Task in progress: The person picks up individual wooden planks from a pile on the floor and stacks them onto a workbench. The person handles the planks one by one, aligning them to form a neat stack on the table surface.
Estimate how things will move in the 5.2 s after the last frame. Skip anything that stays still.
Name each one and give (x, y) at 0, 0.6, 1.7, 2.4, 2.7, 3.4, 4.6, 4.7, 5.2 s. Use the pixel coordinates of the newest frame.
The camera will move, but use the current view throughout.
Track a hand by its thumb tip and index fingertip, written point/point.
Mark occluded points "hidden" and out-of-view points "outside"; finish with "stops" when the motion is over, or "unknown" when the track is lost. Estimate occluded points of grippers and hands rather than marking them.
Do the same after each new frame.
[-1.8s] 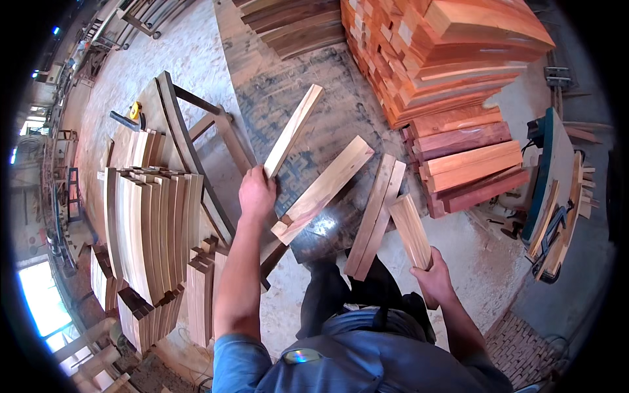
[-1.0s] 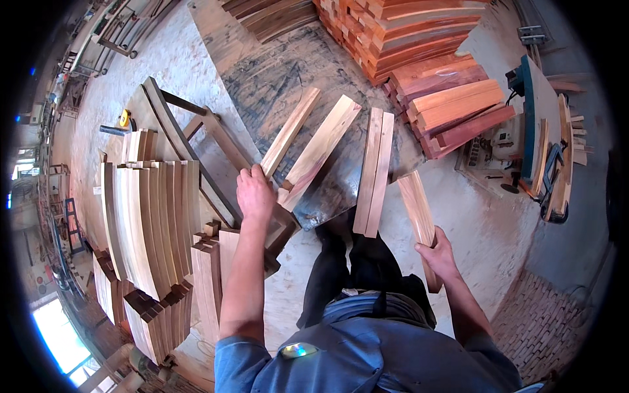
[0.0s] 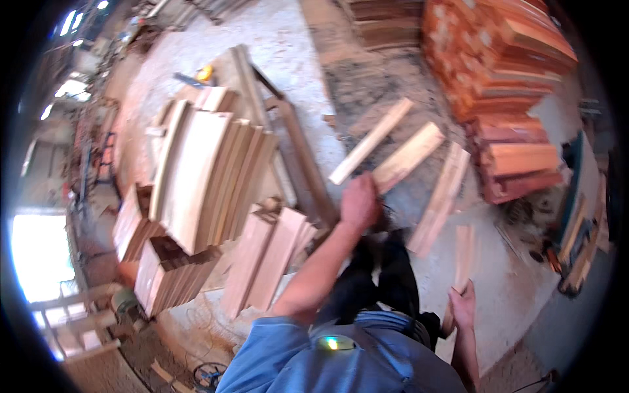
cream wooden plank: (399, 157) (385, 164) (390, 157) (381, 164) stops
red-streaked pale plank: (407, 165) (399, 169) (401, 173) (390, 184) stops
pair of pinkish planks: (439, 199) (439, 199) (439, 199) (437, 200) (434, 203) (412, 198) (401, 206) stops
tan striped plank bundle: (461, 277) (455, 279) (457, 280) (456, 276) (457, 276) (455, 209) (456, 177) (462, 179) (446, 200)
left hand: (378, 199)/(370, 183) (369, 206)/(352, 192) (366, 193)/(360, 189) (419, 254)/(409, 230) (413, 253)/(411, 247) (396, 249)/(395, 248) (378, 270)/(371, 256) (353, 294)/(349, 278) (268, 357)/(267, 354)
right hand: (451, 291)/(459, 280) (443, 292)/(454, 283) (449, 292)/(456, 281) (445, 290)/(456, 280) (446, 289)/(457, 280) (447, 216)/(455, 211) (449, 177)/(472, 162) (458, 179)/(482, 162) (268, 346)/(270, 336)

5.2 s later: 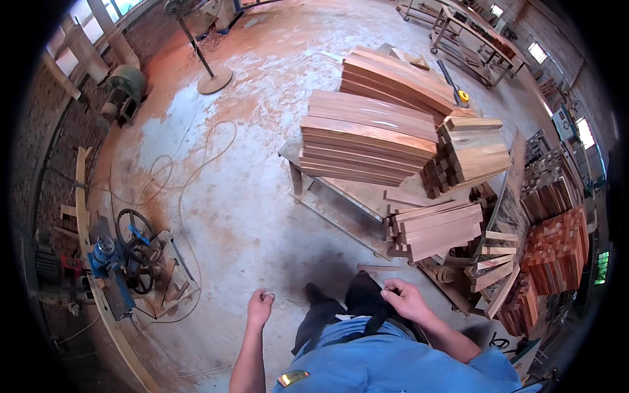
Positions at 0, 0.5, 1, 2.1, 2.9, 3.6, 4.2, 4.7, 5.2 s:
narrow pinkish-brown plank: (378, 268) (378, 268) (378, 268) (378, 268) (375, 282) (438, 323) (454, 268) (473, 248) (463, 252)
small bunch of pinkish-brown planks: hidden hidden hidden hidden hidden (442, 219) (449, 219) (440, 214) (457, 237)
left hand: (271, 296)/(264, 290) (228, 274)/(225, 266) (230, 207)/(234, 200) (350, 266)/(354, 258) (358, 280)/(354, 282) (404, 330)/(408, 316) (424, 241)/(436, 216) (424, 231)/(427, 204) (457, 255)/(446, 237)
right hand: (383, 294)/(384, 286) (351, 290)/(335, 281) (316, 353)/(305, 334) (316, 328)/(325, 331) (325, 330)/(335, 334) (431, 325)/(433, 318) (454, 269)/(456, 266) (475, 254)/(474, 246) (468, 255)/(464, 250)

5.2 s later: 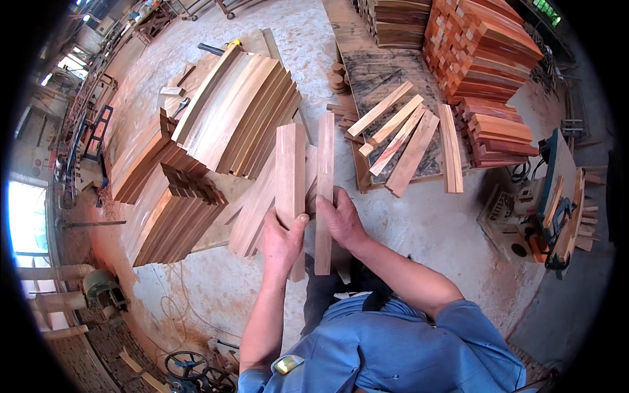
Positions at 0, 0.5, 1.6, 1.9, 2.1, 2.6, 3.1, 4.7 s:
pale narrow wooden plank: (380, 108) (380, 108) (380, 108) (380, 108) (381, 105) (361, 76) (354, 79) (354, 79)
cream wooden plank: (391, 125) (391, 125) (391, 125) (392, 117) (384, 114) (363, 84) (348, 93) (348, 93)
red-streaked pale plank: (398, 140) (398, 140) (385, 143) (376, 135) (371, 134) (349, 101) (338, 111) (338, 111)
pair of pinkish planks: (413, 153) (413, 153) (419, 141) (413, 128) (410, 122) (397, 85) (401, 82) (401, 82)
tan striped plank bundle: (451, 147) (451, 147) (451, 147) (451, 147) (451, 147) (451, 147) (446, 146) (377, 86)
narrow pinkish-brown plank: (324, 193) (328, 202) (522, 207) (525, 204) (526, 202) (528, 206) (529, 213) (437, 134)
small bunch of pinkish-brown planks: (290, 196) (305, 200) (511, 194) (515, 192) (516, 190) (517, 194) (519, 202) (424, 135)
left hand: (301, 217)/(279, 210) (314, 226)/(292, 213) (414, 174)/(397, 140) (399, 155)/(390, 127) (396, 144)/(386, 118) (381, 103)/(371, 83) (452, 165)/(437, 143) (440, 169)/(422, 148)
right hand: (318, 199)/(322, 190) (331, 206)/(324, 207) (518, 210)/(507, 194) (525, 205)/(514, 194) (523, 201)/(515, 192) (523, 206)/(516, 201) (525, 214)/(517, 206) (436, 154)/(440, 148)

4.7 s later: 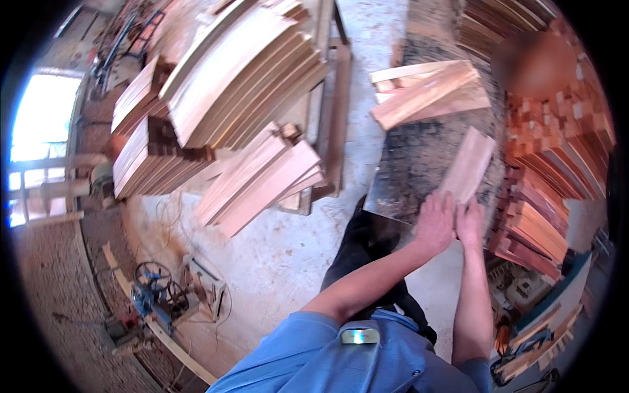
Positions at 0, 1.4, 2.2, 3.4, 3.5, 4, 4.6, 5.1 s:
narrow pinkish-brown plank: (474, 183) (462, 190) (468, 192) stops
small bunch of pinkish-brown planks: (459, 176) (446, 183) (457, 186) stops
pinkish wooden plank: hidden (365, 185) (443, 177) stops
light brown wooden plank: hidden hidden hidden (341, 182) (362, 180) (434, 199) (444, 208) (351, 184)
left hand: (451, 227)/(445, 194) (340, 219)/(328, 204) (440, 193)/(432, 183) (337, 214)/(339, 209) (364, 218)/(366, 206) (344, 215)/(335, 193) (256, 225)/(223, 201) (247, 228)/(215, 212)
right hand: (459, 205)/(468, 199) (451, 202)/(463, 196) (457, 206)/(465, 197) (363, 249)/(373, 223) (367, 242)/(377, 217) (419, 245)/(424, 230) (432, 247)/(434, 236) (362, 223)/(374, 208)

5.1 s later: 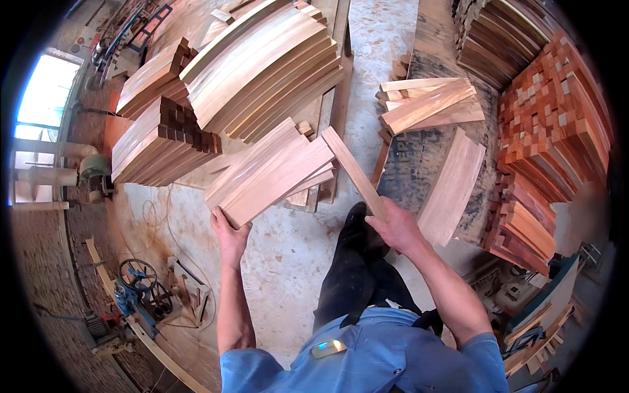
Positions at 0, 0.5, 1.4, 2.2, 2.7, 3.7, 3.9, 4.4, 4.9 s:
light brown wooden plank: (360, 182) (353, 181) (401, 196) (482, 225) (479, 213) (486, 204) (484, 204) (479, 200) (479, 198)
wide bunch of pink planks: (276, 182) (282, 175) (291, 174) (455, 184) (456, 186) (465, 182) (466, 182) (466, 182) (461, 186)
left hand: (249, 225)/(216, 207) (258, 219)/(239, 190) (260, 219)/(241, 189) (430, 221)/(412, 187) (439, 216)/(428, 180) (448, 221)/(435, 183) (448, 222)/(435, 183) (440, 216)/(428, 181) (428, 222)/(422, 192)
right hand: (370, 219)/(380, 206) (367, 221)/(376, 202) (387, 238)/(398, 222) (448, 248)/(449, 242) (450, 230)/(450, 227) (460, 229)/(462, 220) (458, 228)/(460, 220) (449, 221)/(458, 216) (445, 220)/(460, 214)

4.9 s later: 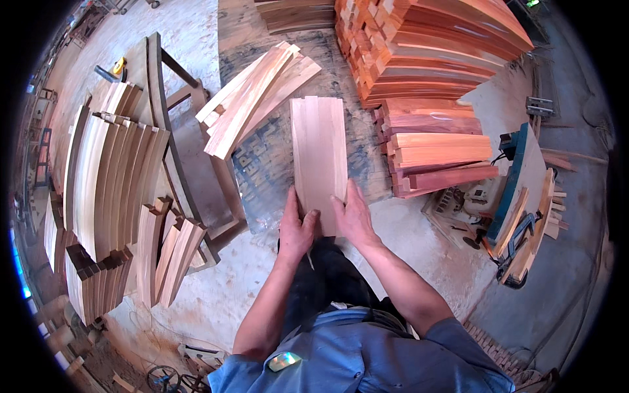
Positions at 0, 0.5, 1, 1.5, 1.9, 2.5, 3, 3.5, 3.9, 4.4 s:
light brown wooden plank: (339, 166) (336, 167) (330, 176) (330, 176) (330, 176) hidden hidden hidden hidden hidden
pair of pink-brown planks: (149, 252) (149, 252) (149, 252) (153, 237) (224, 218) (306, 211) (347, 180) (346, 165) (350, 164) (342, 174)
pair of light pink planks: hidden (161, 264) (161, 264) (161, 264) (161, 264) (161, 264) (161, 264) (161, 264) (165, 262) (206, 220)
left hand: (315, 212)/(292, 187) (322, 208)/(299, 185) (230, 255)/(208, 239) (159, 271)/(144, 263) (234, 267)/(212, 248) (294, 267)/(285, 227) (334, 258)/(317, 223) (218, 289)/(204, 275) (189, 280)/(160, 258) (229, 257)/(211, 244)
right hand: (335, 198)/(351, 179) (347, 193)/(358, 176) (357, 190)/(365, 171) (308, 252)/(308, 238) (223, 250)/(227, 237) (312, 215)/(303, 204) (340, 187)/(370, 169) (333, 172)/(366, 149) (343, 171)/(374, 147) (235, 296)/(240, 252)

